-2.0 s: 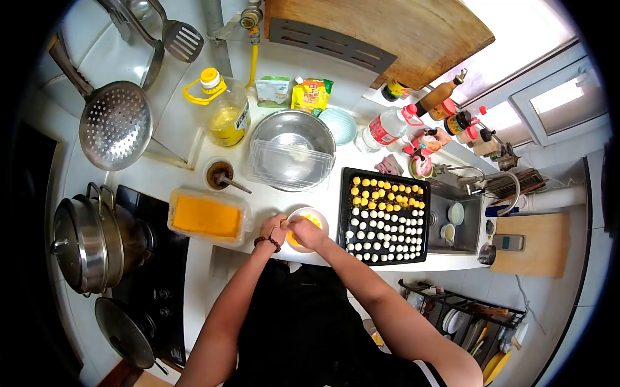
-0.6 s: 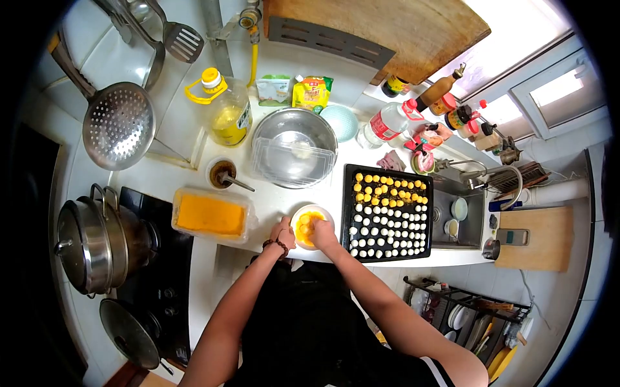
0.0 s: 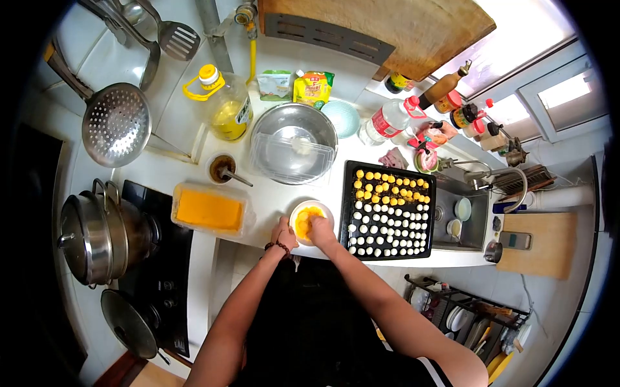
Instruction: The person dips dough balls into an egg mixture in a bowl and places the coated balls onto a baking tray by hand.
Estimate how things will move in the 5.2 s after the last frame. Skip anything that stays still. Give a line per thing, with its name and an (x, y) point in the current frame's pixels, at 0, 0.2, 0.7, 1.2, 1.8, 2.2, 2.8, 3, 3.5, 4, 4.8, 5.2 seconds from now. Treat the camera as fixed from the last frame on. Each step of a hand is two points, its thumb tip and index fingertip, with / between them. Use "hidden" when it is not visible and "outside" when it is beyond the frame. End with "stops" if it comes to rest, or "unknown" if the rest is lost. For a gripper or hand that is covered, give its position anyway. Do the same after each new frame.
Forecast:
small dough ball: (310, 219) (311, 216) (312, 214) (315, 210) (307, 220) (310, 209) (311, 211) (312, 212) (313, 214) (318, 216) (336, 218) (413, 213)
left hand: (291, 226)/(289, 219) (291, 228)/(288, 220) (295, 227)/(291, 221) (292, 227)/(290, 221) (296, 227)/(293, 220) (294, 228)/(291, 220) (298, 228)/(292, 223) (295, 229)/(288, 222) (300, 229)/(292, 222) (315, 216)/(309, 208) (319, 213)/(319, 211) (373, 213)/(371, 210)
right hand: (311, 226)/(311, 218) (311, 218)/(313, 212) (310, 223)/(312, 216) (315, 220)/(315, 206) (310, 227)/(308, 218) (312, 219)/(308, 204) (312, 221)/(303, 210) (312, 219)/(302, 214) (316, 222)/(311, 209) (322, 223)/(321, 205) (336, 221)/(342, 213) (411, 215)/(414, 211)

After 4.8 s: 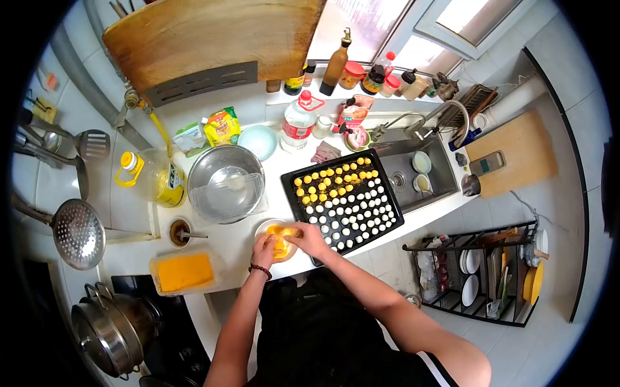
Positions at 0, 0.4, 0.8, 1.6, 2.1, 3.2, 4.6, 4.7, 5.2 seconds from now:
small dough ball: (288, 232) (357, 194) (363, 184) (358, 186) stops
small dough ball: hidden hidden hidden (362, 183) (275, 244) (340, 205) (367, 184) stops
left hand: (273, 235)/(273, 232) (320, 212)/(319, 210) (358, 197)/(354, 195) (329, 206)/(325, 202) (257, 245)/(256, 240) (326, 208)/(329, 203) (364, 192)/(359, 187) (363, 192)/(358, 187) (352, 191)/(356, 192)
right hand: (287, 235)/(290, 226) (357, 196)/(361, 191) (366, 185)/(367, 179) (361, 183)/(361, 174) (279, 247)/(274, 239) (340, 206)/(344, 200) (379, 182)/(376, 177) (381, 180)/(379, 175) (368, 189)/(365, 180)

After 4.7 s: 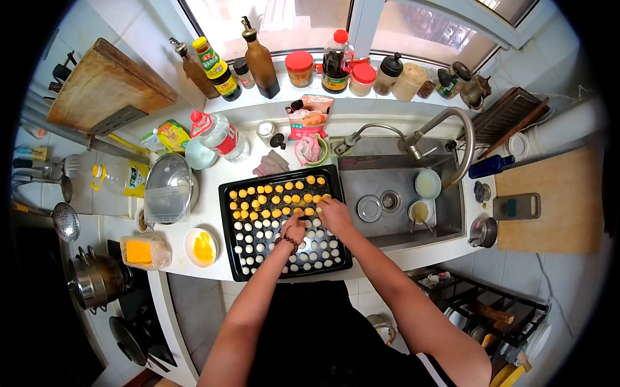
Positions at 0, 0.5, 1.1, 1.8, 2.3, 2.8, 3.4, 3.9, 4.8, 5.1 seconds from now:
small dough ball: hidden (270, 228) (191, 253) (188, 246) (186, 252) (200, 244) (185, 239) (193, 250) (190, 250) (190, 239)
left hand: (302, 219)/(302, 211) (260, 223)/(269, 224) (179, 249)/(181, 245) (186, 247)/(188, 243) stops
right hand: (321, 211)/(320, 204) (271, 228)/(270, 216) (194, 256)/(190, 248) (191, 250)/(188, 240) (189, 253)/(184, 246) (204, 254)/(199, 241) (188, 251)/(182, 238) (197, 258)/(193, 252) (190, 253)/(188, 246) (194, 251)/(188, 235)

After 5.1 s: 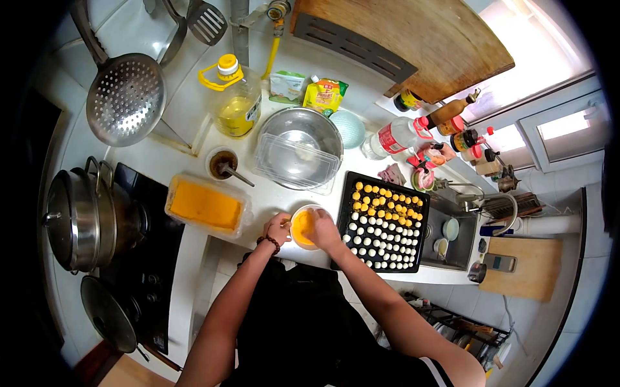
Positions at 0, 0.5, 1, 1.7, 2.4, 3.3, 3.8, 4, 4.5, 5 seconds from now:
small dough ball: (311, 215) (308, 222) (305, 223) (307, 221) (305, 223) (312, 223) (314, 229) (318, 230) (361, 236) (423, 226)
left hand: (291, 222)/(291, 215) (291, 222)/(291, 216) (291, 223)/(291, 216) (290, 223)/(291, 215) (289, 222)/(291, 215) (310, 221)/(308, 217) (314, 226)/(311, 223) (315, 227)/(312, 224) (361, 234)/(359, 231) (418, 231)/(415, 231)
right hand: (309, 229)/(310, 210) (305, 224)/(308, 216) (302, 233)/(302, 218) (303, 234)/(306, 218) (303, 233)/(304, 220) (312, 228)/(317, 217) (317, 232)/(320, 222) (321, 233)/(323, 223) (367, 239)/(371, 232) (429, 229)/(431, 223)

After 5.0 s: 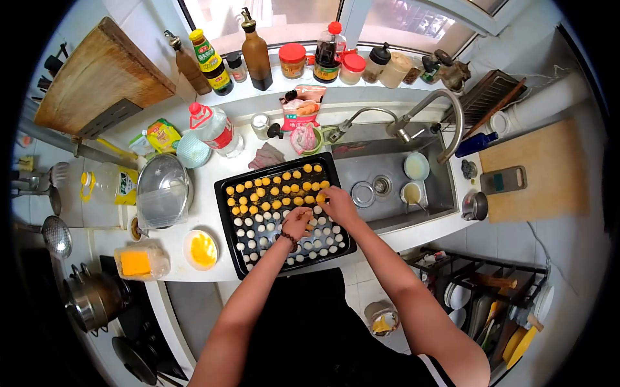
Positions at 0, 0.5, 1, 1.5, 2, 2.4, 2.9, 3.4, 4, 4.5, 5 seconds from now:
small dough ball: hidden hidden (318, 208) (302, 208) (210, 252) (190, 245) (186, 254) (188, 252) (196, 246) (187, 252) (191, 244)
left hand: (310, 210)/(311, 209) (309, 207)/(308, 207) (307, 210)/(308, 209) (293, 216)/(294, 215) (212, 250)/(217, 246) (179, 254)/(180, 250) (188, 256)/(185, 248) stops
right hand: (321, 201)/(322, 191) (322, 198)/(320, 190) (330, 197)/(328, 190) (304, 208)/(305, 199) (210, 255)/(209, 246) (194, 255)/(190, 241) (189, 258)/(185, 250) (195, 256)/(187, 248) (206, 255)/(200, 247) (193, 258)/(187, 251) (201, 254)/(194, 245)

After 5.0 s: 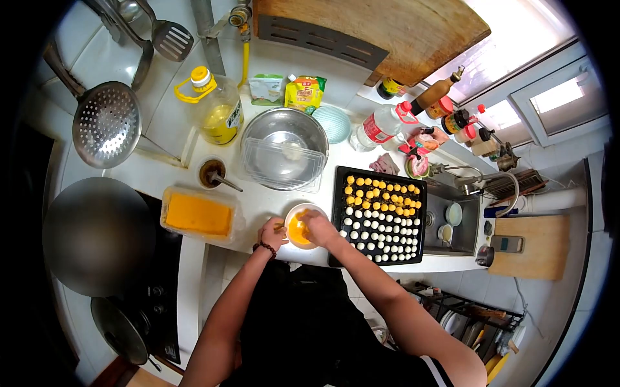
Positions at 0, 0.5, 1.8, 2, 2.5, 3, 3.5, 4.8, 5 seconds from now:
small dough ball: (300, 217) (305, 223) (305, 227) (305, 224) (309, 217) (305, 226) (312, 223) (343, 230) (388, 229)
left hand: (286, 227)/(283, 219) (286, 228)/(283, 220) (288, 227)/(286, 219) (288, 227)/(286, 219) (289, 227)/(287, 219) (290, 227)/(287, 220) (304, 223)/(301, 216) (337, 226)/(336, 224) (382, 228)/(378, 225)
right hand: (306, 230)/(301, 219) (309, 226)/(304, 216) (307, 229)/(303, 222) (313, 231)/(308, 220) (312, 224)/(309, 215) (310, 236)/(305, 225) (314, 227)/(314, 216) (345, 234)/(348, 225) (391, 233)/(394, 226)

